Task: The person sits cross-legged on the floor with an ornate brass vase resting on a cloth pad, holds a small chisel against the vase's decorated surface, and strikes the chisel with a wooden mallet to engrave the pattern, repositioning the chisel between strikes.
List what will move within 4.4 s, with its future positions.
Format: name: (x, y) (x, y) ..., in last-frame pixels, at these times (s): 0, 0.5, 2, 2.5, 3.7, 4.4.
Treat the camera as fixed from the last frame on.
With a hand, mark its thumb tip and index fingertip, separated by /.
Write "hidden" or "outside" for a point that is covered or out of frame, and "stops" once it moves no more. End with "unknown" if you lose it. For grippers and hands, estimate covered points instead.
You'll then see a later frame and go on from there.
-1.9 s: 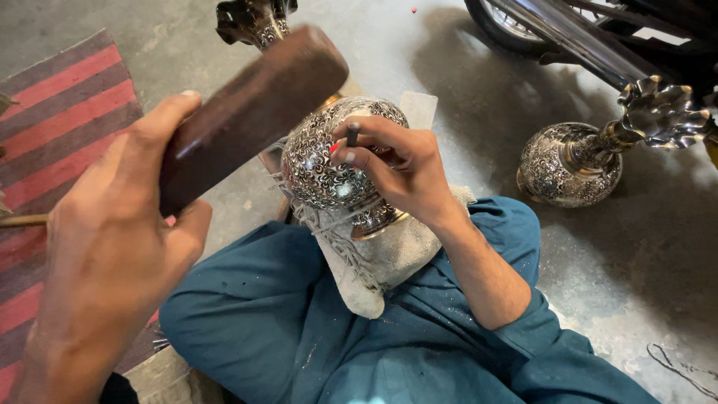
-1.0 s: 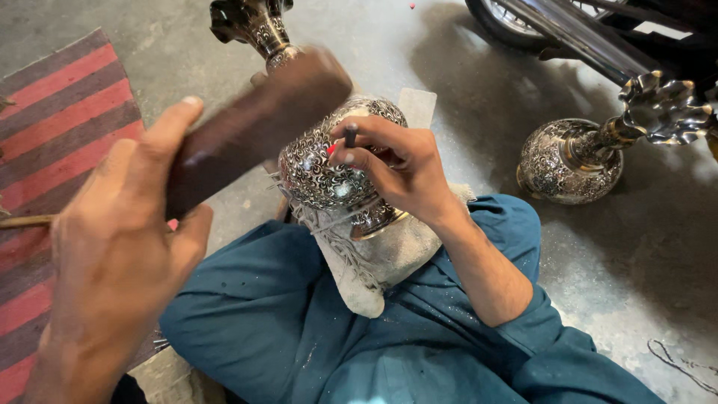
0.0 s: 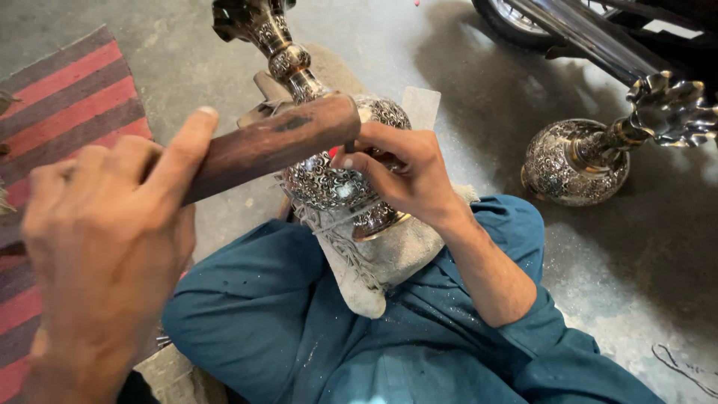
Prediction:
dark wooden mallet: (215, 165) (217, 169) (236, 175) (229, 180) (224, 177) (215, 172)
left hand: (187, 190)/(202, 109) (191, 191)/(200, 115) (213, 209)/(204, 121) (199, 203)/(212, 126) (201, 208)/(206, 115) (186, 194)/(209, 114)

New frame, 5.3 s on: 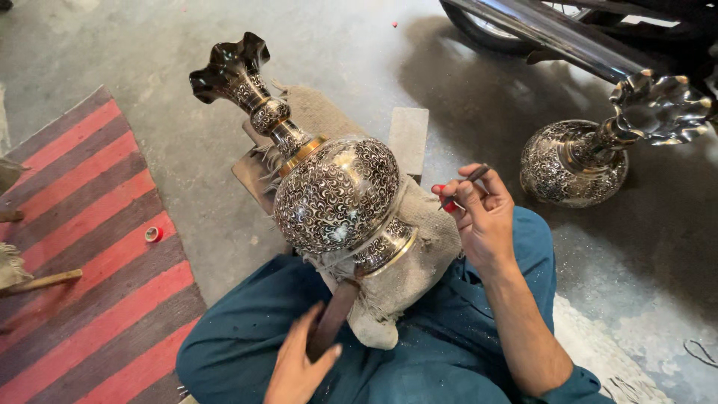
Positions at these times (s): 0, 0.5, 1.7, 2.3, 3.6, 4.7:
dark wooden mallet: (330, 322) hidden (284, 304) (231, 245) (203, 239) (208, 221)
small metal chisel: (463, 186) (481, 204) (344, 201) (339, 201) (339, 200) (341, 195)
left hand: (339, 348)/(319, 302) (419, 246)/(426, 229) (314, 345)/(298, 314) (217, 268)/(189, 217) (191, 236)/(180, 196) (203, 267)/(165, 209)
right hand: (465, 185)/(462, 173) (478, 206)/(480, 190) (340, 209)/(329, 194) (337, 211)/(327, 193) (340, 207)/(327, 196) (336, 205)/(328, 187)

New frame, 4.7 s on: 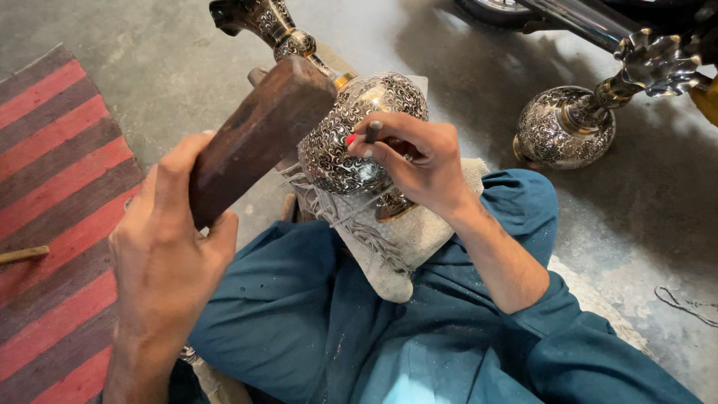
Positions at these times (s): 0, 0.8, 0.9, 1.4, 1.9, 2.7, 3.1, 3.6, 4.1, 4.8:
dark wooden mallet: (238, 155) (246, 156) (266, 125) (253, 126) (236, 122) (235, 174) (285, 261) (284, 227) (258, 175) (262, 159)
small metal chisel: (370, 136) (369, 139) (369, 140) (368, 139) (365, 140) (417, 100) (429, 120) (380, 134) (375, 138) hidden
left hand: (228, 208)/(198, 132) (220, 162)/(243, 82) (215, 153)/(239, 89) (242, 166)/(210, 92) (209, 150)/(221, 93) (222, 218)/(208, 166) (343, 249)/(313, 239) (322, 250)/(302, 231) (250, 231)/(219, 142) (238, 189)/(242, 100)
right hand: (364, 146)/(358, 127) (363, 149)/(357, 138) (365, 151)/(361, 138) (363, 150)/(358, 135) (365, 151)/(354, 129) (405, 108)/(399, 89) (418, 130)/(422, 100) (372, 153)/(369, 128) (366, 150)/(361, 129) (367, 148)/(363, 126)

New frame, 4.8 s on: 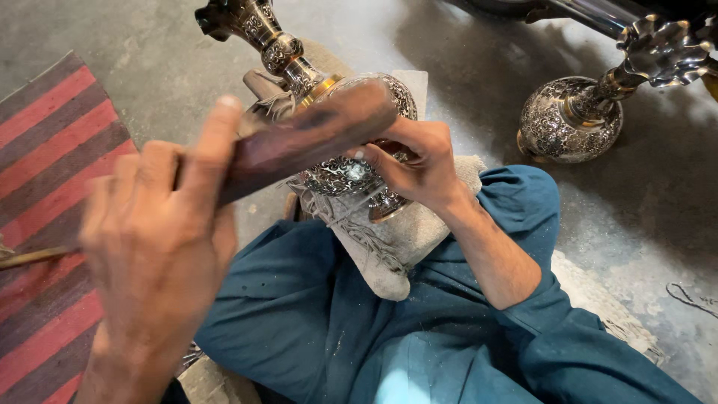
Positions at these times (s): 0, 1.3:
dark wooden mallet: (247, 166) (219, 163)
left hand: (225, 195)/(221, 109) (204, 170)/(212, 105)

